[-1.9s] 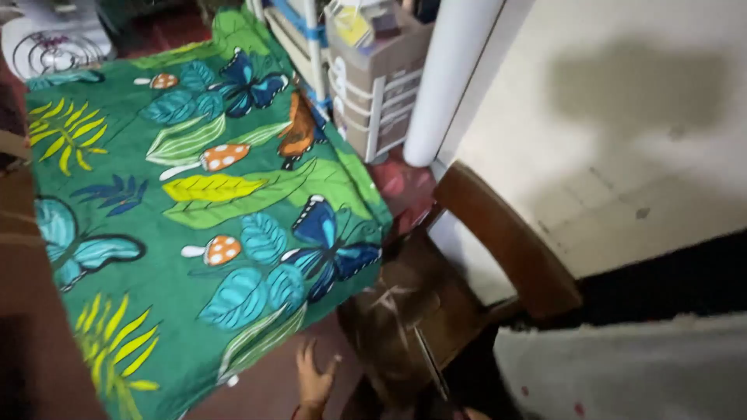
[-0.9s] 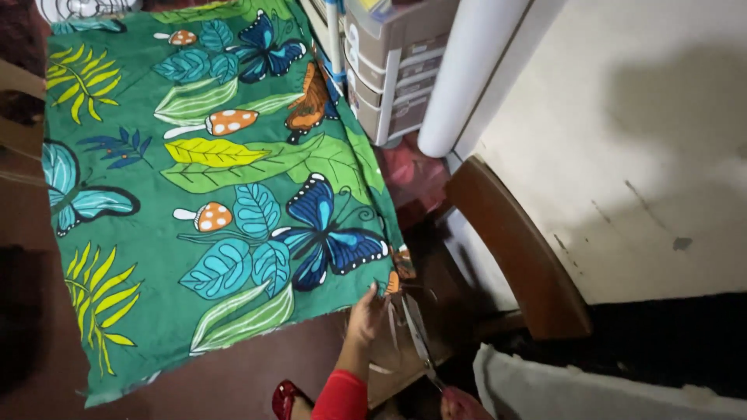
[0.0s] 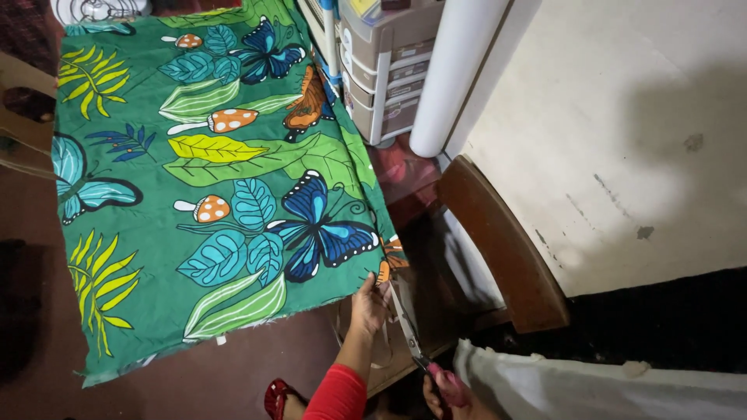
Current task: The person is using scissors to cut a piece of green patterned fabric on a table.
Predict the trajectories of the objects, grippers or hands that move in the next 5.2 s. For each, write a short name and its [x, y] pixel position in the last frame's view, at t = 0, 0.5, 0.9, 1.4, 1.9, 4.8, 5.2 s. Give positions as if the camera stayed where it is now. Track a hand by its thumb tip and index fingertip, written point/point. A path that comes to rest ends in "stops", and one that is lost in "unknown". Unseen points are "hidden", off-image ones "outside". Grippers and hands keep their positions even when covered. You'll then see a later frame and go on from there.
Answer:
pink and black handled scissors: [414, 348] [415, 347] [415, 340] [405, 328] [398, 321] hidden [390, 305]
left hand: [372, 270]/[375, 273] [372, 267]/[378, 273] [374, 268]/[375, 269] [379, 266]/[390, 264] [381, 272]/[385, 275] unknown
right hand: [436, 370]/[424, 383] [436, 370]/[427, 382] [434, 358]/[424, 373] [418, 341]/[415, 367] [421, 331]/[407, 355] unknown

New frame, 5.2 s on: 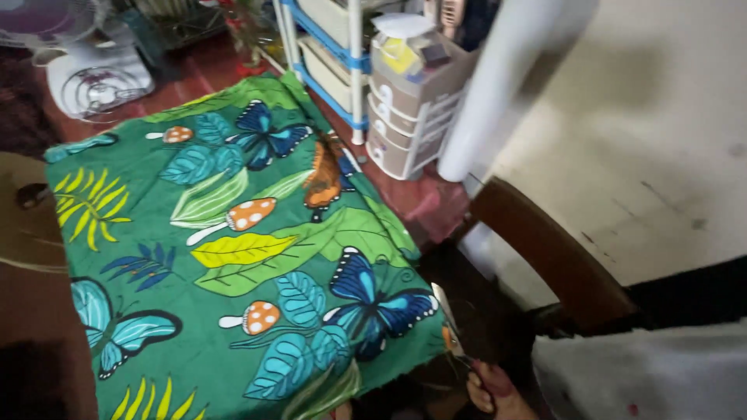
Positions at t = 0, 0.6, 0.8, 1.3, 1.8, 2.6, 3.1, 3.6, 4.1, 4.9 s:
pink and black handled scissors: [456, 348] [455, 343] [453, 340] [451, 346] [451, 338] [441, 320] [438, 297] stops
green butterfly-patterned fabric: [244, 246] [258, 251] [271, 242] stops
left hand: [206, 386]/[165, 375] [385, 301]/[366, 278] [401, 317]/[382, 290] [439, 351]/[429, 313] [429, 360]/[429, 317] [428, 342]/[427, 318] [430, 338]/[425, 316] [430, 343]/[425, 320] [425, 348]/[426, 324] [417, 341]/[425, 313]
right hand: [479, 360]/[475, 381] [480, 348]/[468, 373] [477, 350]/[468, 375] [465, 357]/[461, 377] [467, 342]/[461, 369] [457, 326]/[451, 350] [456, 304]/[445, 330] [451, 310]/[445, 332] stops

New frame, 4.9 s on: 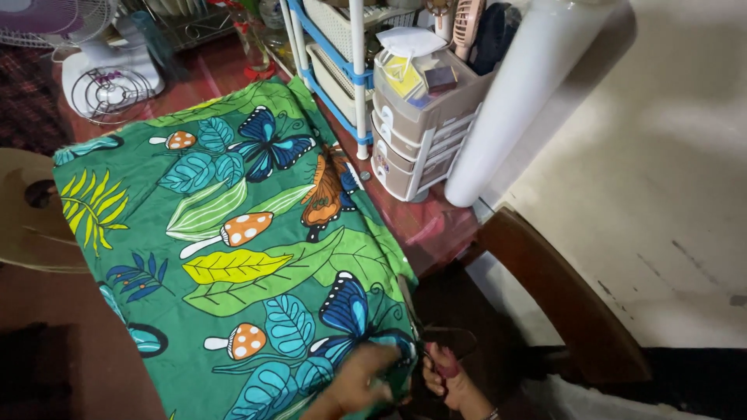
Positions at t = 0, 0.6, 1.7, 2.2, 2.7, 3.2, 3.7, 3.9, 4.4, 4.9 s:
pink and black handled scissors: [419, 330] [418, 327] [408, 335] [408, 334] [406, 326] [403, 319] [401, 302] [398, 300] [402, 295] [393, 284]
left hand: [384, 376]/[397, 345] [365, 308]/[356, 281] [398, 303]/[387, 299] [389, 300]/[387, 298] [396, 302]/[392, 302] [390, 306]/[392, 310] [394, 304]/[393, 313] [395, 309]/[393, 308] [380, 299]/[377, 270] [378, 303]/[376, 271]
right hand: [434, 340]/[427, 362] [451, 341]/[433, 365] [422, 348]/[420, 369] [427, 346]/[422, 368] [426, 338]/[417, 362] [426, 329]/[418, 353] [425, 309]/[412, 335] [421, 310]/[414, 332] [423, 300]/[414, 323] [409, 291]/[407, 311]

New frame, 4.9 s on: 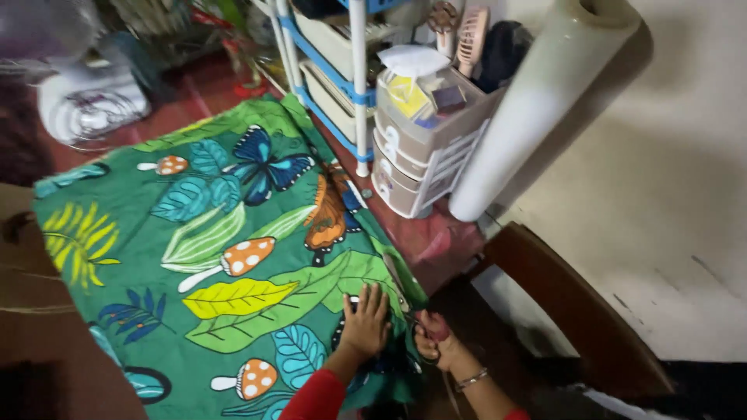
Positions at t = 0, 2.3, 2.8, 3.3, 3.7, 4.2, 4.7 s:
pink and black handled scissors: [405, 303] [391, 309] [389, 316] [393, 306] [392, 292] [387, 296] [380, 290]
green butterfly-patterned fabric: [239, 295] [236, 288] [245, 274] stops
left hand: [392, 324]/[388, 291] [236, 347]/[208, 334] [341, 256]/[327, 233] [354, 231]/[338, 206] [369, 273]/[350, 251] [369, 274]/[348, 246] [374, 279]/[351, 256]
right hand: [422, 309]/[421, 330] [408, 318]/[403, 335] [404, 332]/[398, 327] [414, 343]/[401, 330] [416, 304]/[411, 318] [409, 304]/[407, 324] [400, 295]/[399, 317]

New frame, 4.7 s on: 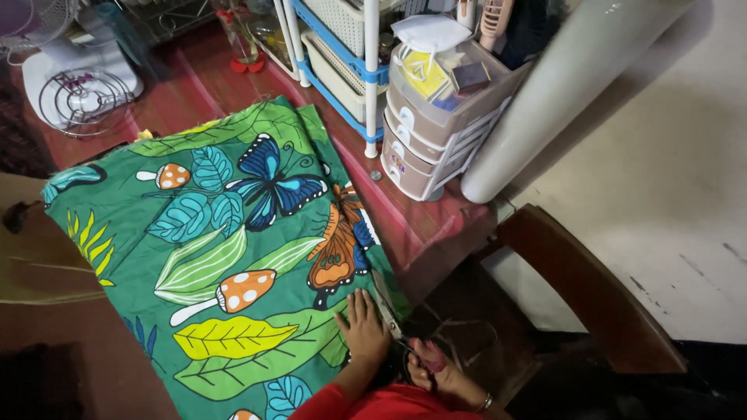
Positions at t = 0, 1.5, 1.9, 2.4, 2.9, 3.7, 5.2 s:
pink and black handled scissors: [394, 328] [390, 296] [384, 272] [372, 244] [355, 211] [337, 172] [301, 97]
left hand: [389, 318]/[365, 289] [377, 319]/[383, 298] [381, 327]/[384, 291] [384, 334]/[390, 299] [346, 275]/[339, 252] [295, 222]/[277, 206] [283, 207]/[260, 194]
right hand: [416, 338]/[412, 362] [405, 308]/[401, 324] [409, 286]/[398, 308] [398, 258]/[390, 279] [379, 222]/[371, 244] [366, 181]/[354, 203] [312, 112]/[317, 122]

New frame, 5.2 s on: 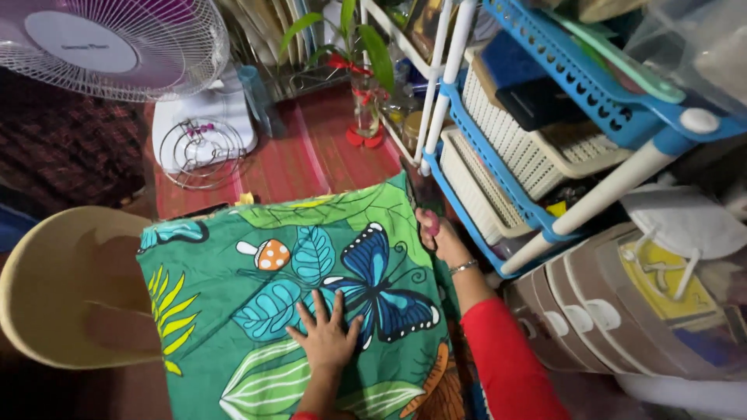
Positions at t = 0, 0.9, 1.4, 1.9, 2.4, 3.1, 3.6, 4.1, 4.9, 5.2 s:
pink and black handled scissors: [416, 205] [508, 344] outside outside outside stops
green butterfly-patterned fabric: [303, 391] [303, 391] [303, 391] [303, 391] [303, 391] outside outside outside outside outside
left hand: [361, 318]/[338, 292] [360, 321]/[336, 294] [374, 407]/[357, 370] outside outside outside outside outside outside outside
right hand: [416, 210]/[418, 222] [514, 345]/[501, 316] outside outside/[527, 402] outside outside outside outside outside outside

